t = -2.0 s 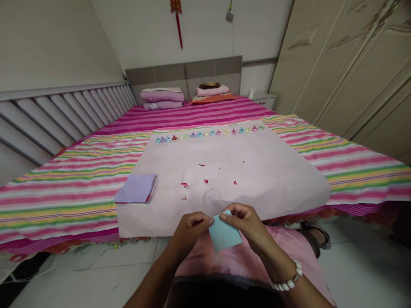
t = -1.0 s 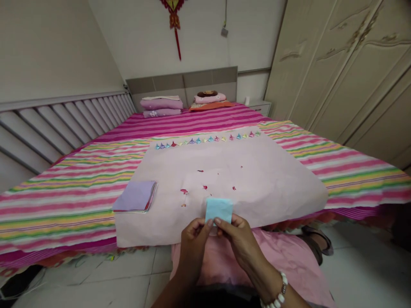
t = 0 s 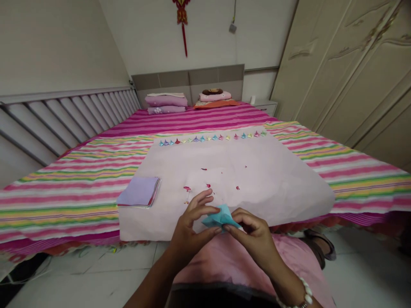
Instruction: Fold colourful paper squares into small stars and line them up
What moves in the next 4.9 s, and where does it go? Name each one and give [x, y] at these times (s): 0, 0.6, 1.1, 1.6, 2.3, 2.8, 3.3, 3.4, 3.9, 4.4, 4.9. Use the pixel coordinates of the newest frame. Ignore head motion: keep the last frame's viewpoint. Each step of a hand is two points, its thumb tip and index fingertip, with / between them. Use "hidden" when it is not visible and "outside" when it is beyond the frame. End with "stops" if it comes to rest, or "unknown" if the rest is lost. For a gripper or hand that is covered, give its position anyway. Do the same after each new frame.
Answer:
light blue origami paper: [221, 218] [217, 223] [218, 220] [219, 218] [219, 225] [222, 215] [222, 230] [226, 235] [220, 223] [216, 227] [215, 228]
left hand: [220, 228]/[219, 211] [215, 222]/[216, 217] [210, 226]/[221, 223] [210, 222]/[199, 193] [211, 219]/[199, 199] [213, 217]/[210, 204] [215, 229]/[215, 238] [218, 236]/[217, 245] [198, 209]/[214, 212] [215, 231]/[217, 227] [213, 226]/[215, 230]
right hand: [224, 225]/[225, 230] [220, 227]/[220, 228] [227, 222]/[223, 226] [221, 222]/[225, 226] [218, 224]/[219, 228] [220, 215]/[221, 220] [226, 241]/[219, 207] [224, 239]/[219, 216] [223, 223]/[226, 222] [219, 224]/[223, 224] [219, 228]/[220, 226]

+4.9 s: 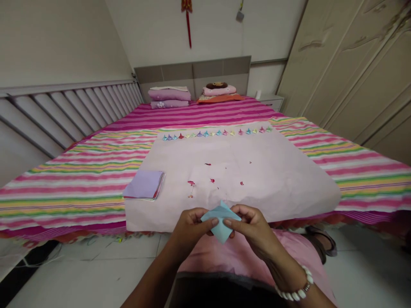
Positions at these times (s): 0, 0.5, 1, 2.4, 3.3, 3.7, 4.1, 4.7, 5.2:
light blue origami paper: [221, 221] [225, 231] [222, 232] [226, 214] [225, 222] [229, 228] [228, 228] stops
left hand: [219, 219]/[220, 223] [213, 223]/[222, 220] [219, 225]/[221, 214] [223, 215]/[221, 225] [219, 216]/[216, 229] [223, 221]/[220, 233] stops
right hand: [225, 221]/[226, 220] [232, 227]/[230, 225] [224, 226]/[227, 219] [228, 211]/[232, 217] [230, 209]/[227, 220] [229, 210]/[221, 210] [229, 211]/[223, 210] [226, 224]/[220, 211] [228, 223]/[220, 211]

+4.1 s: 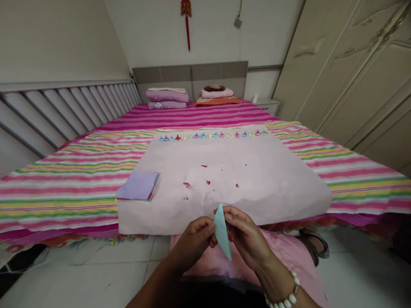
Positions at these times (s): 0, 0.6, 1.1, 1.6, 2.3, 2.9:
right hand: [223, 214]/[218, 213] [220, 227]/[214, 213] [222, 226]/[215, 214] [222, 223]/[214, 212] [228, 226]/[217, 213] [227, 230]/[218, 215]

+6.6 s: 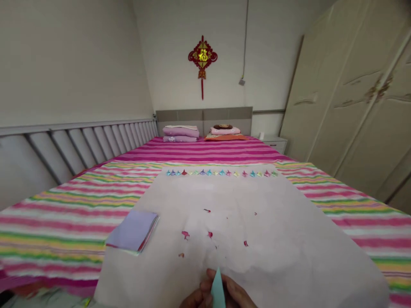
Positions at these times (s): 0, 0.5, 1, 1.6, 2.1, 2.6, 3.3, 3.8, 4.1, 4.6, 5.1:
light blue origami paper: hidden outside outside [236, 303] outside outside outside outside outside stops

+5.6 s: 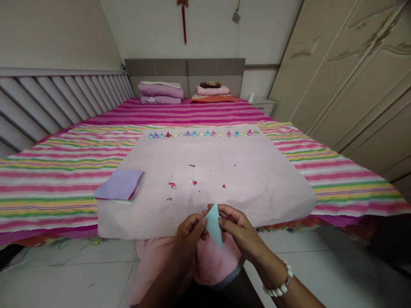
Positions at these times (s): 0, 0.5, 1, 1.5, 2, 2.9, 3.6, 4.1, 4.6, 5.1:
light blue origami paper: [214, 224] [214, 222] [213, 217] [202, 213] [207, 215] [214, 217] [214, 225] [215, 221] [216, 216] [210, 205]
left hand: [208, 219]/[206, 228] [206, 215]/[208, 218] [208, 220]/[200, 209] [202, 217]/[203, 203] [204, 215]/[204, 202] [208, 211]/[206, 199] [208, 220]/[207, 208] unknown
right hand: [215, 219]/[208, 206] [210, 216]/[207, 218] [216, 207]/[213, 214] [208, 216]/[197, 211] [211, 212]/[202, 207] [216, 215]/[208, 208] [214, 221]/[205, 222] [216, 223]/[209, 214] [212, 218]/[209, 201] [212, 213]/[208, 204]

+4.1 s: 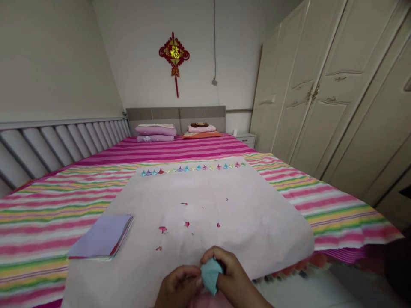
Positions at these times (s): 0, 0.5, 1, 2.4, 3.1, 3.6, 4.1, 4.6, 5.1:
light blue origami paper: [211, 275] [211, 268] [204, 253] [197, 278] [198, 275] [200, 282] [199, 287] [199, 287] [202, 285]
right hand: [212, 278]/[204, 266] [208, 270]/[203, 248] [206, 264]/[202, 252] [194, 290]/[202, 300] [202, 280]/[201, 259] [201, 284]/[201, 274] [204, 282]/[204, 279] [203, 278]/[200, 279] [197, 283]/[202, 283]

